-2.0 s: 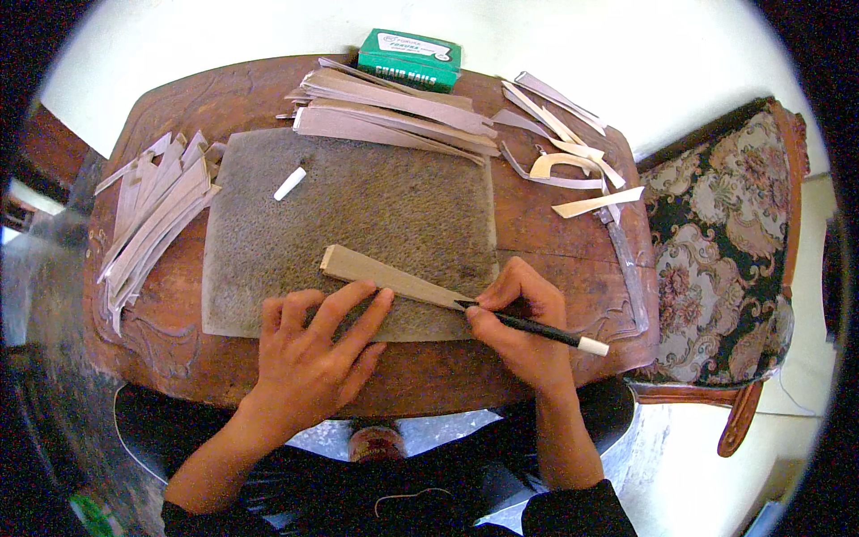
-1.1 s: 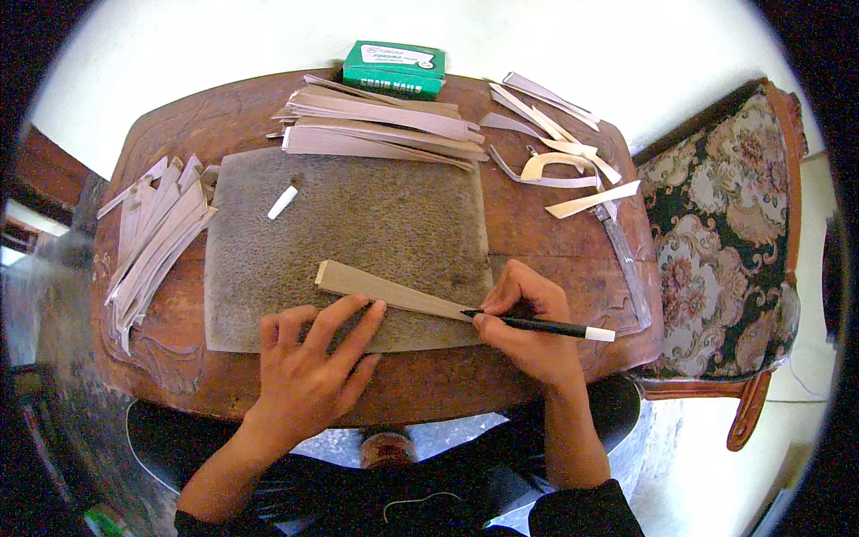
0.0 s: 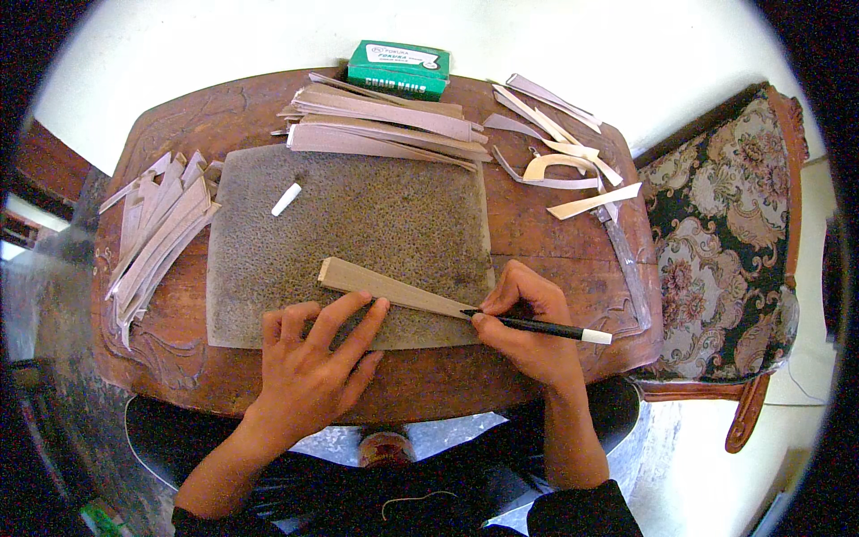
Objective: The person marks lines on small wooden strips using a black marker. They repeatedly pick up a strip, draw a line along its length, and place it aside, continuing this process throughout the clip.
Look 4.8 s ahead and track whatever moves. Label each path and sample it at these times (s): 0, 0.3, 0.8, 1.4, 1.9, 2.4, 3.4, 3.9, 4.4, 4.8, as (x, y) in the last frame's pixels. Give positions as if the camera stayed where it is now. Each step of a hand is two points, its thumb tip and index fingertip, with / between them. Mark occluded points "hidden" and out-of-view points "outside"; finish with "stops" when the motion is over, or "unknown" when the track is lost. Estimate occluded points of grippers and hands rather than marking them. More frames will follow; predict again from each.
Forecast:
black marker with white end: (537, 326) (545, 322) (545, 322) (545, 322) (543, 322) (566, 261) (428, 254) stops
tapered tan strip with pale folded end: (399, 294) (399, 293) (400, 294) (402, 293) (400, 293) (412, 298) (388, 298) (236, 334) (176, 285) (242, 150)
right hand: (476, 319)/(500, 316) (482, 316)/(506, 314) (485, 319)/(509, 315) (485, 318)/(506, 314) (484, 318)/(506, 314) (516, 267)/(532, 278) (456, 319)/(458, 294) (374, 318)/(360, 295) (299, 263)/(296, 242) (415, 142)/(416, 136)

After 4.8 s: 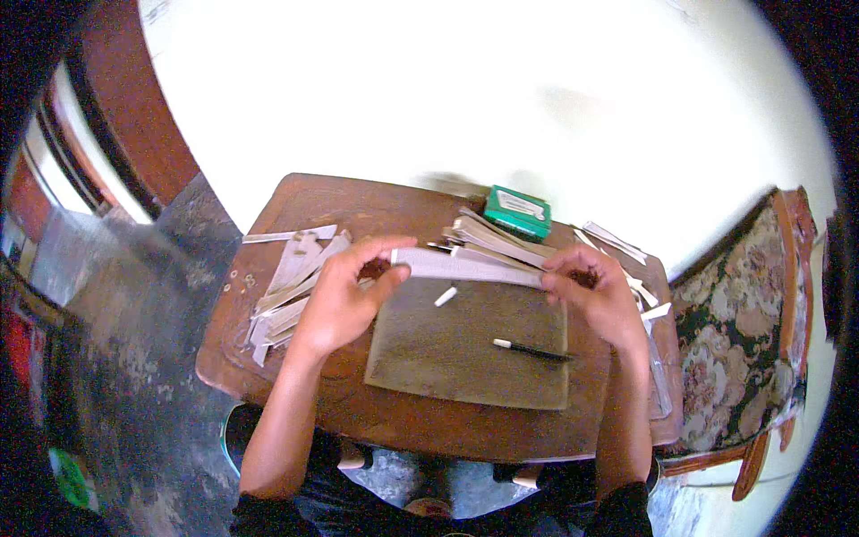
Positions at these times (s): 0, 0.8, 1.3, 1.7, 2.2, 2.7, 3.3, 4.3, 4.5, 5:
black marker with white end: (533, 352) (533, 352) (533, 352) (533, 352) (533, 352) (533, 352) (533, 352) (548, 336) (562, 359) (539, 380)
tapered tan strip with pale folded end: (467, 268) (508, 255) stops
tapered tan strip: (588, 242) (588, 242) (588, 242) (610, 269) (602, 266) (626, 241) (497, 370) (512, 380) (519, 382) (519, 382)
left hand: (408, 277)/(412, 248) (459, 250)/(463, 224) (557, 260)/(566, 245) (591, 261)/(595, 254) (592, 262)/(597, 253) (622, 235)/(625, 226) (460, 359)/(468, 342) (457, 391)/(465, 366) (465, 394)/(473, 372) (464, 396)/(474, 374)
right hand: (545, 282)/(544, 277) (542, 276)/(549, 270) (611, 288)/(614, 283) (630, 283)/(631, 278) (614, 278)/(618, 270) (645, 261)/(646, 254) (536, 395)/(538, 377) (556, 353)/(557, 341) (536, 361)/(554, 353) (496, 376)/(504, 364)

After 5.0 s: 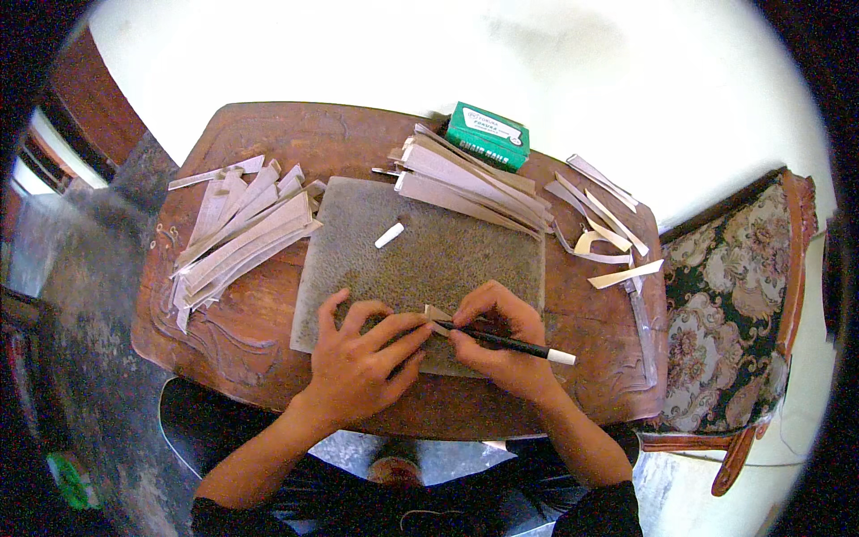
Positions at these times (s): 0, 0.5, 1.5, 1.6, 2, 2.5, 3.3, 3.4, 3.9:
tapered tan strip: (483, 342) (452, 329) (447, 327) stops

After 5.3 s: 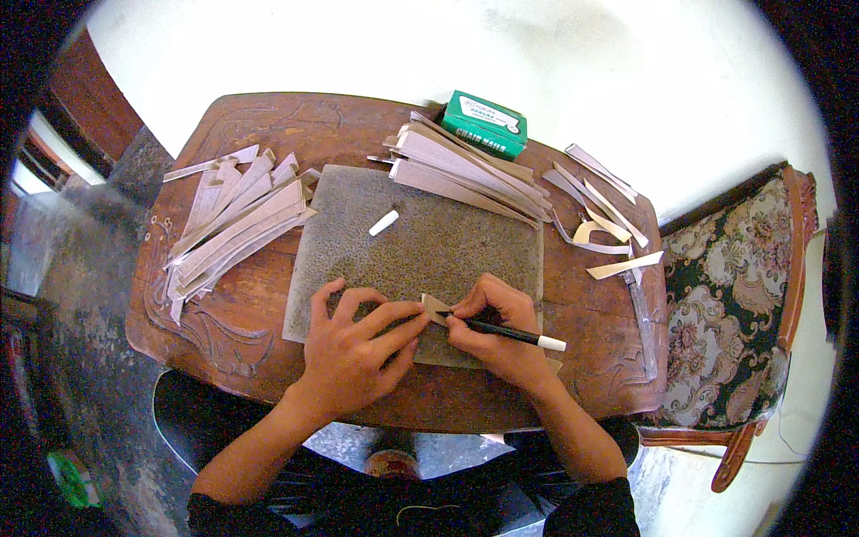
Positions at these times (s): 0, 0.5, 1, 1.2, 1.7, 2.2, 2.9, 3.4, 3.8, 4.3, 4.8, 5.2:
black marker with white end: (502, 330) (510, 334) (509, 333) (509, 334) (510, 334) (508, 333) (516, 334) (518, 343) (516, 342) (516, 341) (523, 341) (526, 348)
tapered tan strip: (442, 315) (446, 316) (447, 316) (447, 317) (447, 317) (446, 316) (451, 318) (454, 320) (453, 319) (452, 320) (458, 322) (462, 324)
right hand: (450, 322)/(467, 317) (456, 325)/(475, 319) (458, 326)/(478, 321) (457, 325)/(477, 320) (458, 325)/(476, 322) (455, 326)/(476, 319) (462, 324)/(481, 318) (465, 330)/(484, 324) (463, 330)/(483, 324) (464, 332)/(482, 327) (468, 329)/(487, 325) (476, 334)/(493, 333)

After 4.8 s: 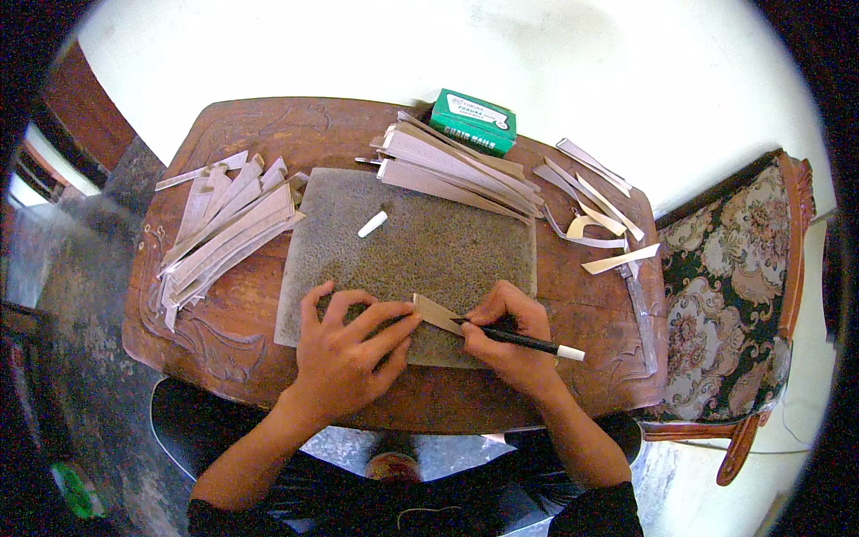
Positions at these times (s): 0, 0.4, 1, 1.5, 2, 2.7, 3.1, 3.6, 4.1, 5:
black marker with white end: (518, 340) (521, 346) (518, 345) (519, 345) (528, 352) stops
right hand: (462, 329)/(481, 324) (470, 334)/(487, 332) (463, 335)/(484, 328) (468, 335)/(486, 330) (476, 342)/(497, 337) (467, 341)/(487, 332) (468, 341)/(485, 334) (469, 341)/(486, 332) (480, 343)/(500, 340) (477, 343)/(495, 339)

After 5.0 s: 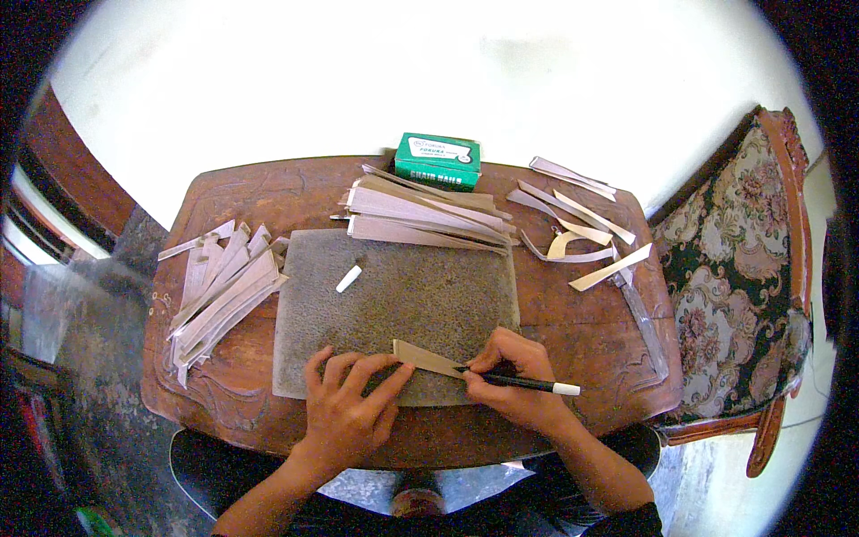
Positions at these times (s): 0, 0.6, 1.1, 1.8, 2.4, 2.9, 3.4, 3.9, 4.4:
black marker with white end: (517, 381) (516, 386) (516, 384) (523, 381) (528, 385) (527, 384) (526, 383) (527, 383) (536, 381)

